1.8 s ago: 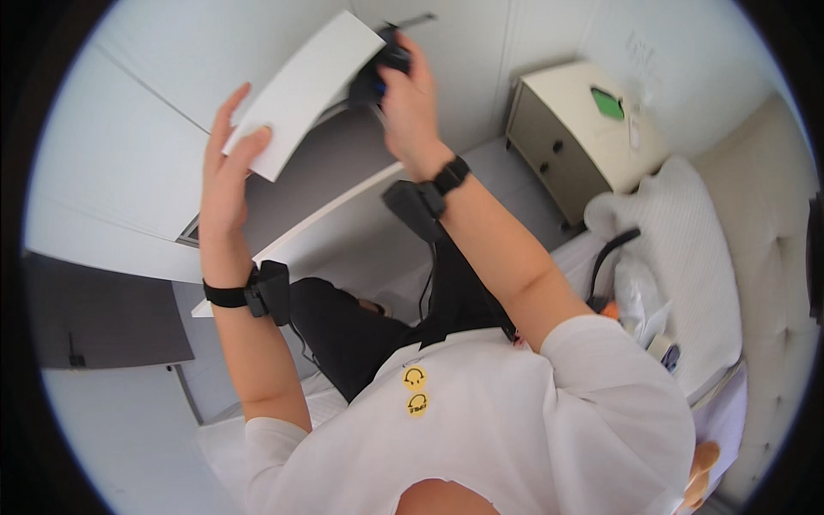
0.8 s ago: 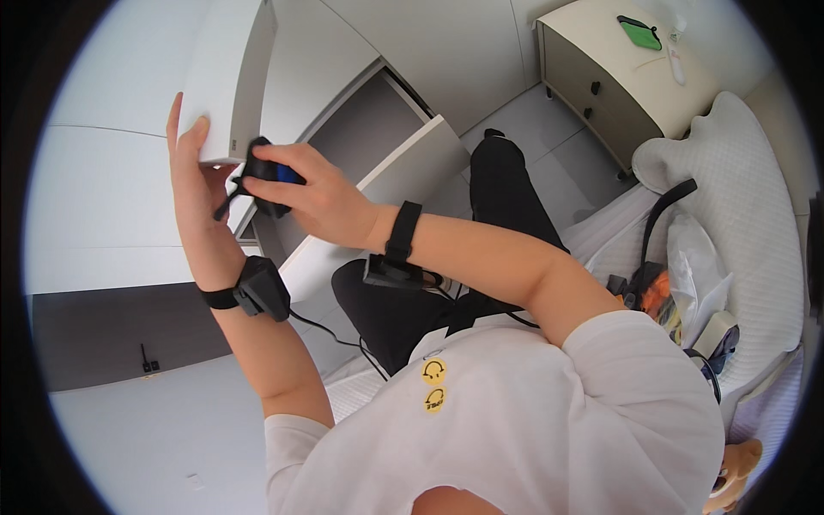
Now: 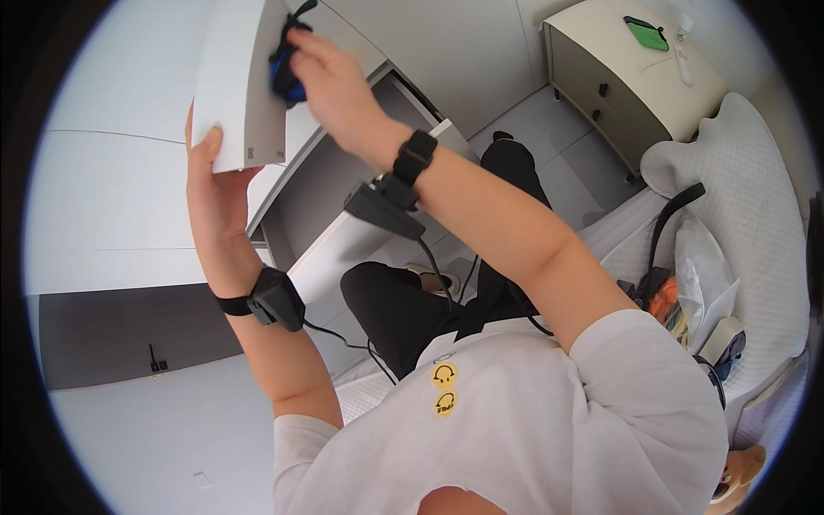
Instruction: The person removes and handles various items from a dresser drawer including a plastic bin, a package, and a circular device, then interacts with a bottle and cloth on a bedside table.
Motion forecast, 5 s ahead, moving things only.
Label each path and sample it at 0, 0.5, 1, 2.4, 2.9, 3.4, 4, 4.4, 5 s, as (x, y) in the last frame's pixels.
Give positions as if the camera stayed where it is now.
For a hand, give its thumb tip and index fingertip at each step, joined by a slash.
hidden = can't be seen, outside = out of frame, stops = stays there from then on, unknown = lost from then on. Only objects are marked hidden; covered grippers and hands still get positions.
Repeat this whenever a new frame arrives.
white rectangular box with mint-colored bits: (245, 80) (221, 87) (272, 100) (356, 115) (344, 126) (342, 126) (332, 158) (315, 160) (328, 162)
dark gray and blue cloth: (288, 67) (278, 161) (299, 197) (661, 98) (663, 100) stops
left hand: (212, 124)/(214, 99) (207, 121)/(193, 110) (260, 125)/(215, 111) (353, 149)/(302, 110) (347, 177)/(291, 134) (357, 173)/(296, 132) (337, 208)/(268, 180) (325, 212)/(261, 208) (333, 219)/(274, 197)
right hand: (299, 56)/(293, 34) (282, 148)/(267, 126) (313, 160)/(292, 163) (659, 87)/(644, 85) (652, 84)/(651, 86) (544, 35)/(544, 47) (365, 108)/(365, 120) (352, 114)/(352, 119) (369, 128)/(362, 116)

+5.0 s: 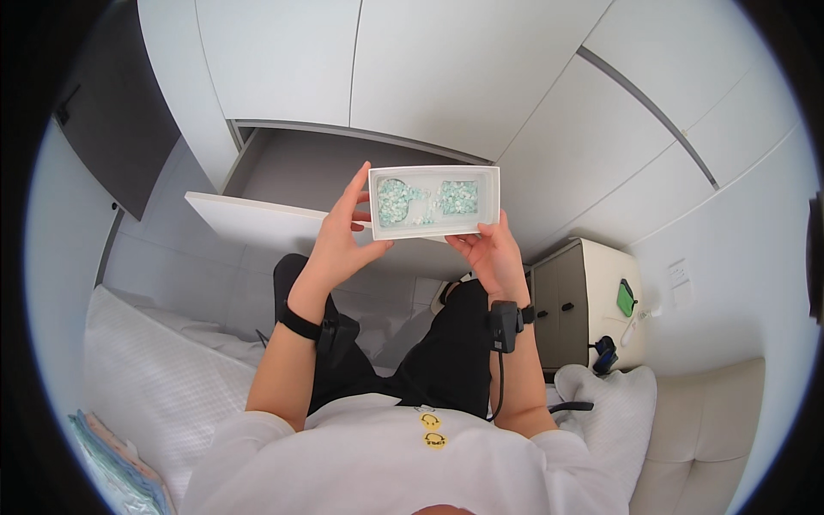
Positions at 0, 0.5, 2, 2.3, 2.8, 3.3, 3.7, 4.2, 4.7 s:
white rectangular box with mint-colored bits: (434, 202) (434, 202) (416, 206) (424, 191) (404, 184) (416, 192) (465, 213) (479, 259) (496, 264)
left hand: (388, 243)/(365, 164) (390, 237)/(367, 163) (342, 214)/(335, 200) (355, 178)/(343, 163) (341, 167)/(328, 155) (350, 173)/(334, 154) (385, 184)/(363, 141) (402, 225)/(380, 156) (392, 203)/(369, 132)
right hand: (484, 222)/(479, 200) (486, 227)/(481, 207) (445, 260)/(461, 187) (440, 257)/(477, 184) (398, 250)/(454, 192) (406, 255)/(464, 202) (438, 281)/(512, 222) unknown

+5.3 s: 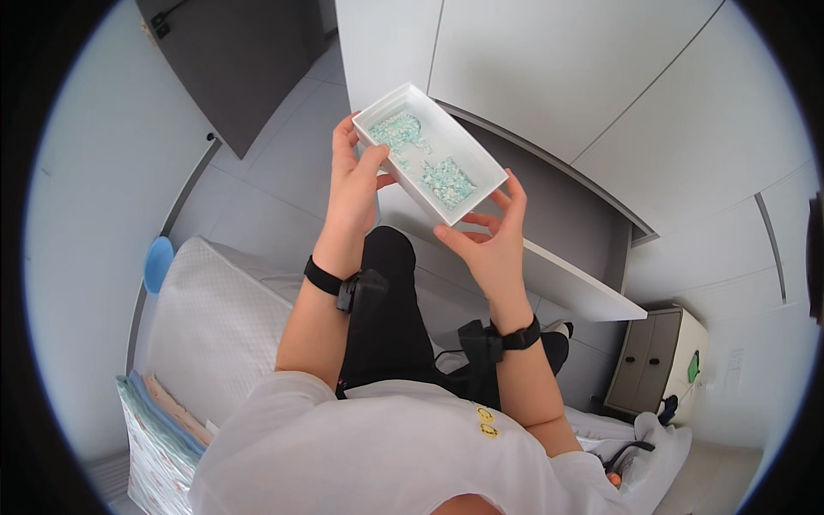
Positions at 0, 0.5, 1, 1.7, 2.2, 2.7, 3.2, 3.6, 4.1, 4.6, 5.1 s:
white rectangular box with mint-colored bits: (429, 153) (475, 128) (470, 152) (438, 170) (448, 169) stops
orange, yellow and red insole package: hidden hidden hidden hidden hidden (551, 506) (551, 506) (553, 489) (612, 393) (532, 188) (402, 163)
left hand: (379, 145)/(367, 117) (397, 148)/(390, 141) (418, 186)/(422, 173) (413, 181)/(418, 173) (417, 177)/(420, 173) (485, 202)/(483, 194) (530, 220)/(529, 209) (520, 219)/(515, 209) (523, 234)/(522, 226) (498, 217)/(513, 207) (361, 157)/(428, 145)
right hand: (440, 230)/(508, 175) (520, 159)/(511, 169) (493, 174)/(493, 182) (451, 170)/(460, 169) (493, 146)/(481, 165) (615, 267)/(612, 261) (617, 470)/(605, 471) outside (614, 439)/(608, 440) (577, 240)/(569, 243) (448, 178)/(439, 184)

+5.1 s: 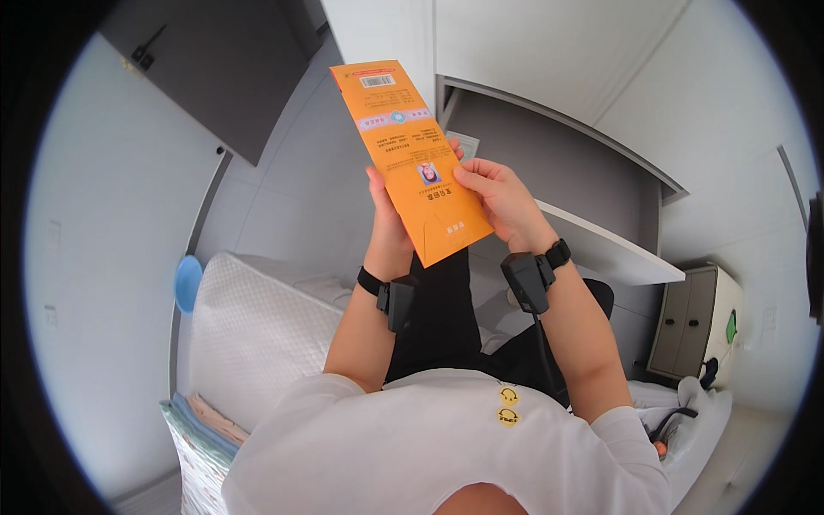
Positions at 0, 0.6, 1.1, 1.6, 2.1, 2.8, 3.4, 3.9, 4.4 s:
orange, yellow and red insole package: (409, 157) (357, 149) (377, 192) (371, 144) (413, 134) (397, 156) (373, 153) (504, 154) (510, 118)
left hand: (362, 162)/(432, 136) (341, 164)/(377, 154) (357, 191)/(384, 176) (395, 197)/(361, 147) (389, 202)/(389, 181) (378, 208)/(380, 185) (365, 200)/(363, 183) (438, 179)/(437, 168) (477, 183)/(464, 157)
right hand: (459, 167)/(451, 175) (391, 136)/(404, 98) (318, 139)/(327, 97) (376, 103)/(367, 103) (437, 74)/(422, 71) (406, 106)/(403, 84) (409, 177)/(410, 166) (530, 167)/(525, 165) (525, 138)/(524, 139)

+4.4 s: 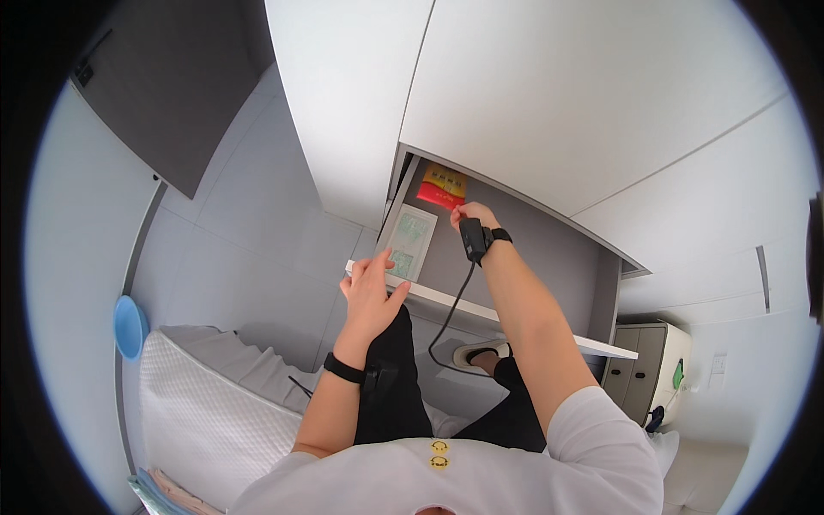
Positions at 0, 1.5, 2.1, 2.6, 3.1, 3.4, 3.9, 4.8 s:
orange, yellow and red insole package: (443, 184) (393, 181) stops
black belt: (629, 502) (629, 502) outside (658, 480) (566, 353) (564, 319) (561, 285) (509, 299)
left hand: (404, 287)/(388, 255) (491, 325)/(488, 289) (493, 336)/(486, 295) (529, 399)/(544, 353) (518, 367)/(527, 358) (522, 378)/(540, 368) (463, 351)/(515, 350) (443, 356)/(458, 365)
right hand: (458, 206)/(458, 205) (584, 510)/(591, 512) outside (658, 480)/(657, 472) (635, 458)/(627, 434) (601, 436)/(612, 424) (611, 386)/(605, 380) (529, 401)/(520, 400)

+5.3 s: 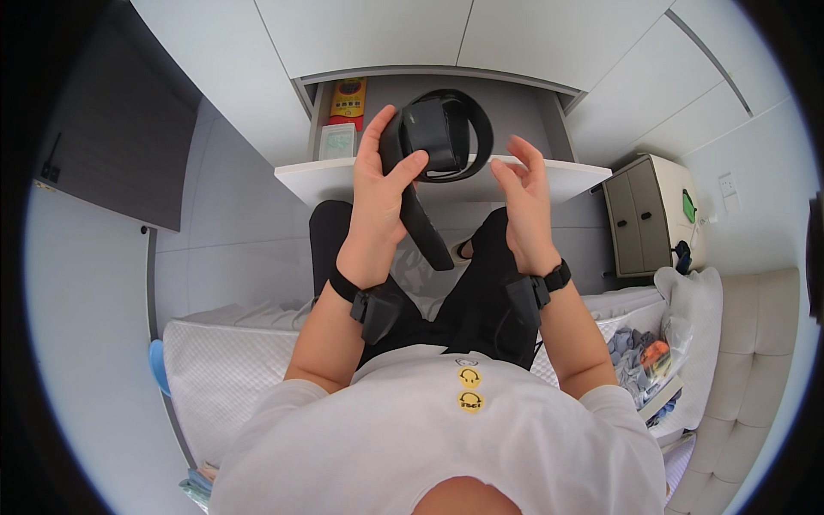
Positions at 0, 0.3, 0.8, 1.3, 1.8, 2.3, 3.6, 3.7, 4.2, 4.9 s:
black belt: (438, 144) (437, 144) (438, 158) (429, 177) (433, 168) (460, 174) (440, 134) (439, 131) (383, 94) (356, 104)
left hand: (424, 151)/(398, 113) (440, 155)/(406, 104) (413, 161)/(398, 107) (415, 169)/(403, 111) (424, 177)/(410, 118) (425, 174)/(432, 115) (380, 156)/(383, 130) (379, 155)/(383, 130) (334, 158)/(329, 145) (323, 140)/(323, 130)
right hand: (500, 158)/(511, 139) (448, 183)/(439, 167) (477, 158)/(457, 158) (455, 156)/(443, 181) (439, 171)/(419, 165) (501, 144)/(454, 146) (529, 142)/(485, 140) (528, 136)/(483, 135) (397, 119)/(400, 113) (371, 117)/(366, 105)

